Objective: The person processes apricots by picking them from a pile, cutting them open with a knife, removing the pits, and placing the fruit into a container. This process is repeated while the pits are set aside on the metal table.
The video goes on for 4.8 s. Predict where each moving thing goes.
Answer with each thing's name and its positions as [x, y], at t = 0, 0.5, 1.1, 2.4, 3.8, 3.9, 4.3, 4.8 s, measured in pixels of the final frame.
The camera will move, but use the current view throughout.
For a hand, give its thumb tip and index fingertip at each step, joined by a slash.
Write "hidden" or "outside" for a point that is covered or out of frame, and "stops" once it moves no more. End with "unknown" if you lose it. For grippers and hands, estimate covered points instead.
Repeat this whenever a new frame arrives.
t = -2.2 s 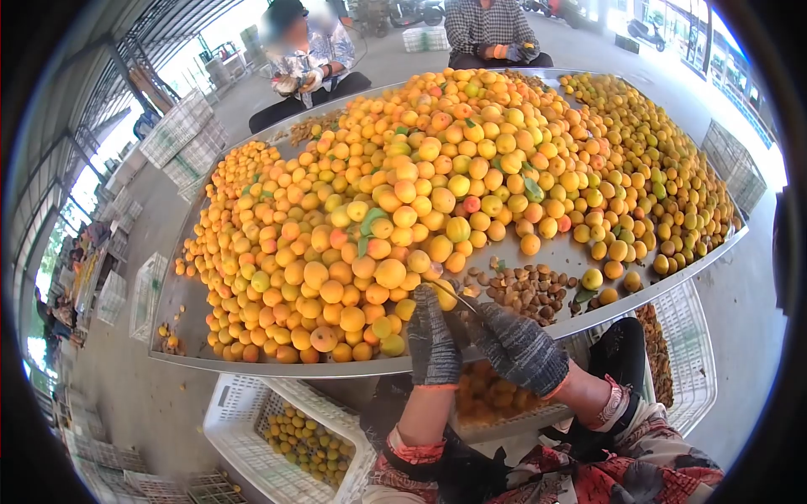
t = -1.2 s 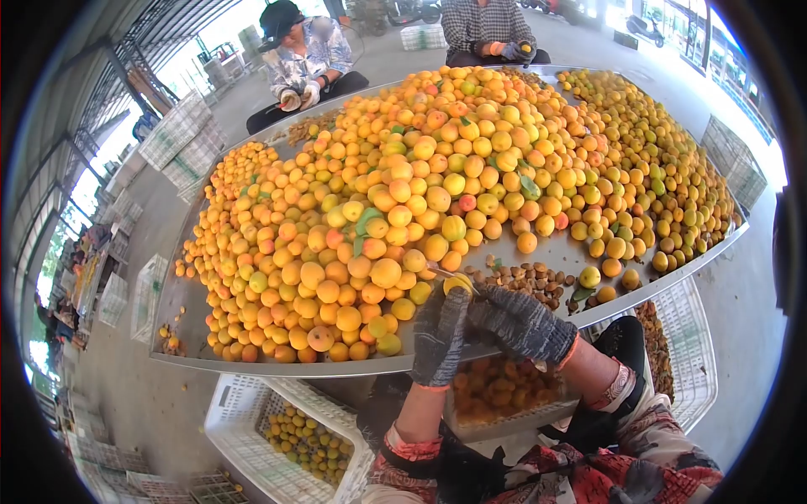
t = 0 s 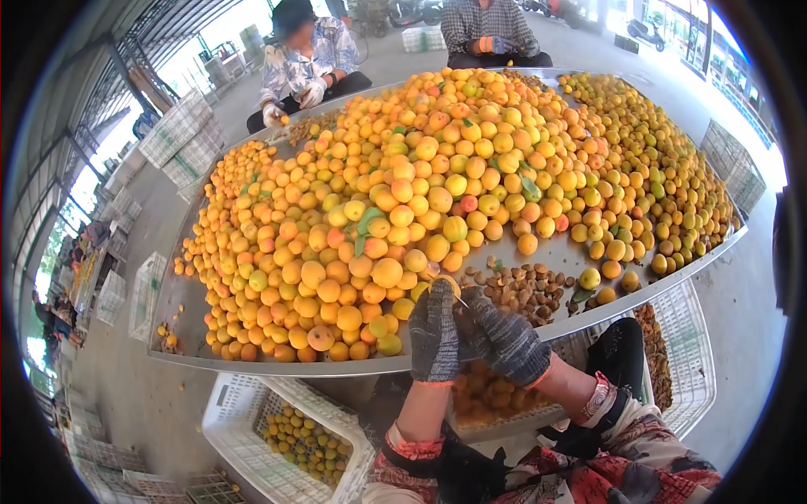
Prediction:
curved knife with red handle: [464, 305] [475, 299] [472, 299] [474, 295] [548, 331] [545, 334] [546, 337] [567, 228]
yellow apricot: [445, 289] [461, 295] [457, 295] [462, 304] [445, 298] [444, 300] [450, 299] [471, 300]
left hand: [445, 290]/[450, 287] [471, 305]/[469, 296] [463, 302]/[458, 295] [442, 281]/[458, 281] [436, 287]/[448, 284] [432, 286]/[445, 285] [435, 288]/[454, 279] [452, 295]/[469, 289]
right hand: [472, 330]/[469, 297] [484, 342]/[472, 325] [483, 341]/[469, 323] [460, 327]/[459, 285] [536, 350]/[528, 335] [534, 352]/[526, 339] [536, 350]/[528, 340] [547, 226]/[537, 205]

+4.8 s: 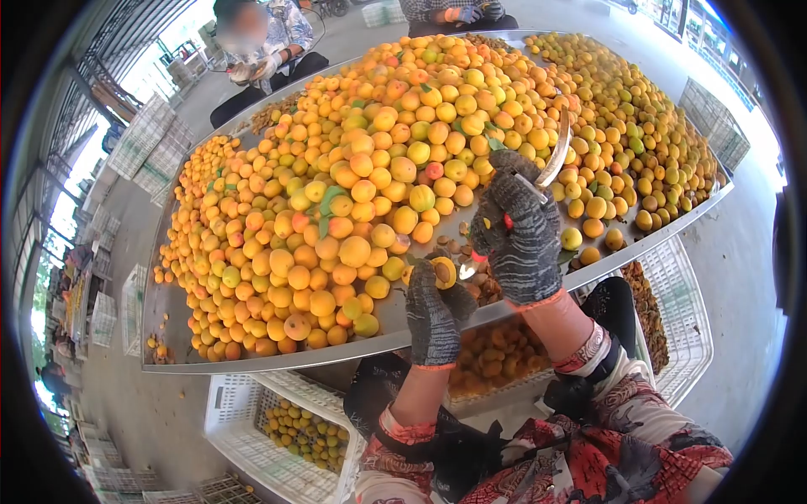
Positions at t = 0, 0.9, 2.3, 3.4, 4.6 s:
curved knife with red handle: [535, 186] [492, 180] [451, 282] hidden [455, 269]
red-blushed apricot: [421, 232] [421, 232] [421, 232] [417, 233] [411, 279]
left hand: [419, 269]/[439, 261] [450, 280]/[439, 260] [431, 273]/[436, 265] [488, 320]/[502, 303] [414, 297]/[399, 253]
right hand: [510, 185]/[499, 164] [471, 186]/[462, 169] [451, 300]/[445, 263] [417, 248]/[427, 217] [475, 304]/[463, 270]

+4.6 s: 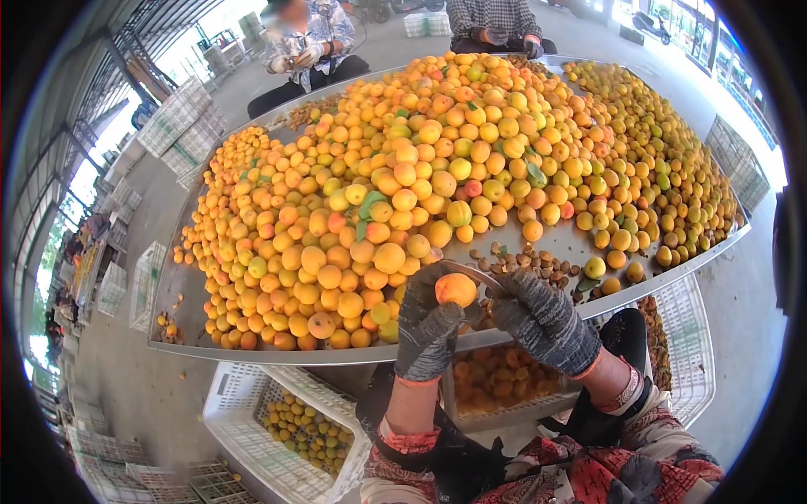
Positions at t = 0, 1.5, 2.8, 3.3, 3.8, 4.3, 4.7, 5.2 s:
curved knife with red handle: [494, 285] [499, 302] [475, 284] [467, 283] [496, 272] [521, 260] [553, 263] [520, 269]
red-blushed apricot: [455, 290] [476, 299] [456, 276] [459, 277] [481, 288] [474, 275] [526, 276] [476, 280]
left hand: [456, 307]/[443, 264] [481, 311]/[476, 279] [447, 281]/[446, 268] [450, 278]/[456, 277] [473, 297]/[473, 280] [432, 276]/[457, 265] [523, 332]/[518, 308] [484, 288]/[479, 265]
right hand: [509, 320]/[502, 286] [515, 329]/[507, 302] [493, 320]/[476, 295] [482, 326]/[475, 294] [483, 314]/[478, 265] [511, 271]/[509, 281] [544, 276]/[534, 258] [506, 282]/[504, 257]

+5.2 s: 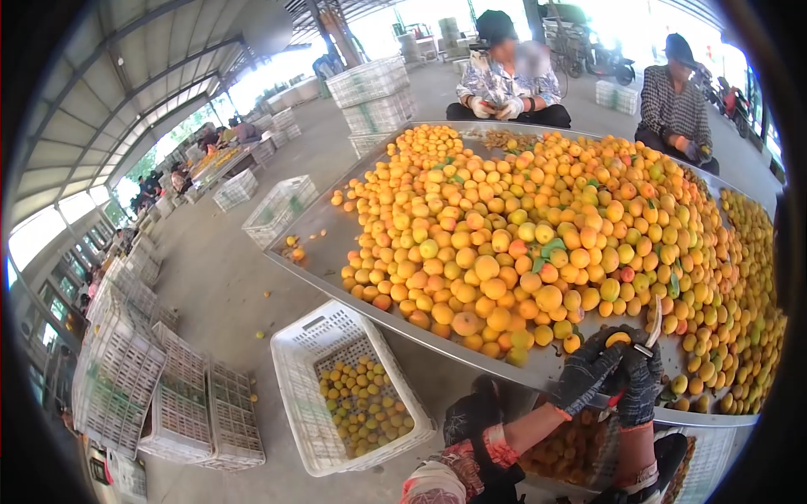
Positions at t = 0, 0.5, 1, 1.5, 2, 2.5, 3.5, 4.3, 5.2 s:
curved knife with red handle: [644, 348] [641, 353] [648, 333] [681, 325] [692, 317] [678, 319] [655, 309] [671, 341] [623, 316]
red-blushed apricot: [618, 340] [604, 331] [604, 332] [606, 348] [607, 362] [607, 363] [592, 323] hidden hidden
orange apricot: [571, 343] [571, 343] [571, 343] [571, 343] [571, 343] [571, 343] [571, 343] [571, 343] [604, 322]
left hand: [617, 350]/[620, 332] [605, 336]/[605, 319] [606, 335]/[610, 323] [607, 348]/[612, 333] [605, 344]/[612, 341] [604, 352]/[607, 339] [595, 327]/[584, 313] [621, 419]/[632, 398] [607, 378]/[612, 377]
right hand: [632, 353]/[637, 334] [653, 336]/[659, 315] [630, 347]/[630, 336] [673, 318]/[673, 300] [674, 315]/[673, 300] [658, 314]/[661, 302] [634, 316]/[640, 298] [655, 346]/[658, 333] [600, 340]/[611, 315]

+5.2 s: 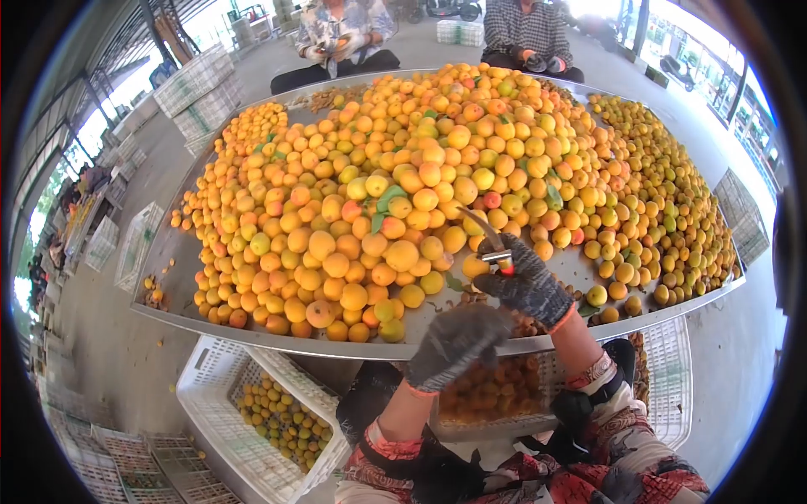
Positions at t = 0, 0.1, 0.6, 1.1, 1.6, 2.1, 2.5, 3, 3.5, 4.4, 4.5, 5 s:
curved knife with red handle: [497, 253] [522, 259] [519, 281] [496, 310] [503, 317] [504, 301] [506, 288] [502, 290] [501, 284] [492, 279] [494, 279] [493, 310]
orange apricot: [475, 266] [490, 273] [456, 281] [461, 285] [473, 294] [479, 279] [469, 279] [464, 275] [478, 279] [486, 288] [487, 290] [493, 297]
left hand: [498, 338]/[506, 332] [468, 296]/[471, 284] [450, 291]/[455, 269] [457, 299]/[455, 272] [472, 304]/[468, 276] [479, 292]/[470, 266] [476, 292]/[469, 264] [468, 286]/[465, 264] [481, 289]/[482, 274] [494, 289]/[490, 282] [492, 288]/[489, 281] [496, 299]/[488, 290]
right hand: [477, 290]/[481, 255] [493, 297]/[493, 257] [520, 309]/[520, 269] [497, 336]/[502, 297] [508, 338]/[504, 305] [498, 335]/[496, 301] [495, 324]/[495, 294] [498, 323]/[496, 302] [498, 311]/[491, 292] [501, 320]/[496, 302] [499, 316]/[495, 298] [502, 328]/[496, 307]

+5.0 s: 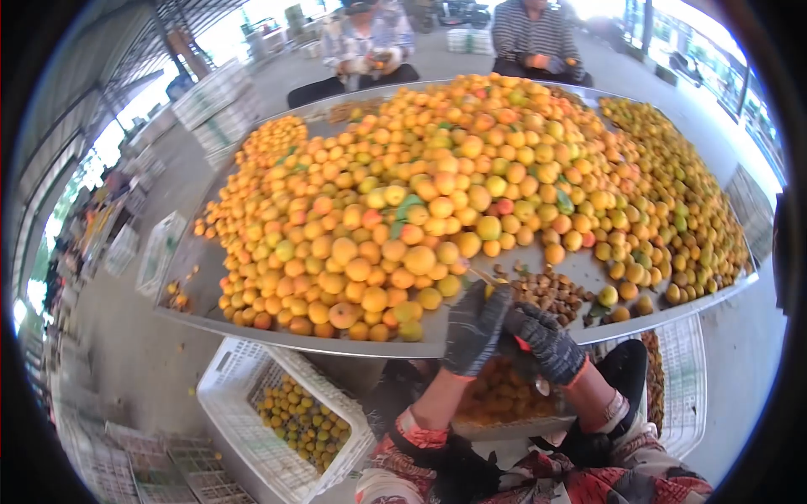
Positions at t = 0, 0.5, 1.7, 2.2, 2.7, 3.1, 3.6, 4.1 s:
curved knife with red handle: [504, 309] [528, 293] [605, 269] [581, 252] [534, 290] [516, 269] [537, 286] [520, 286]
orange apricot: [505, 296] [510, 303] [498, 297] [495, 308] [490, 302] [486, 297] [465, 291] [463, 293]
left hand: [506, 297]/[499, 290] [505, 310]/[505, 292] [480, 277]/[503, 278] [500, 299]/[485, 288] [496, 295]/[484, 289] [467, 273]/[484, 280] [450, 273]/[472, 277] [451, 277]/[465, 276]
right hand: [512, 325]/[507, 306] [514, 325]/[518, 282] [572, 269]/[571, 251] [558, 243]/[560, 221] [508, 286]/[508, 261] [508, 275]/[505, 251] [531, 304]/[526, 273] [511, 307]/[508, 293]

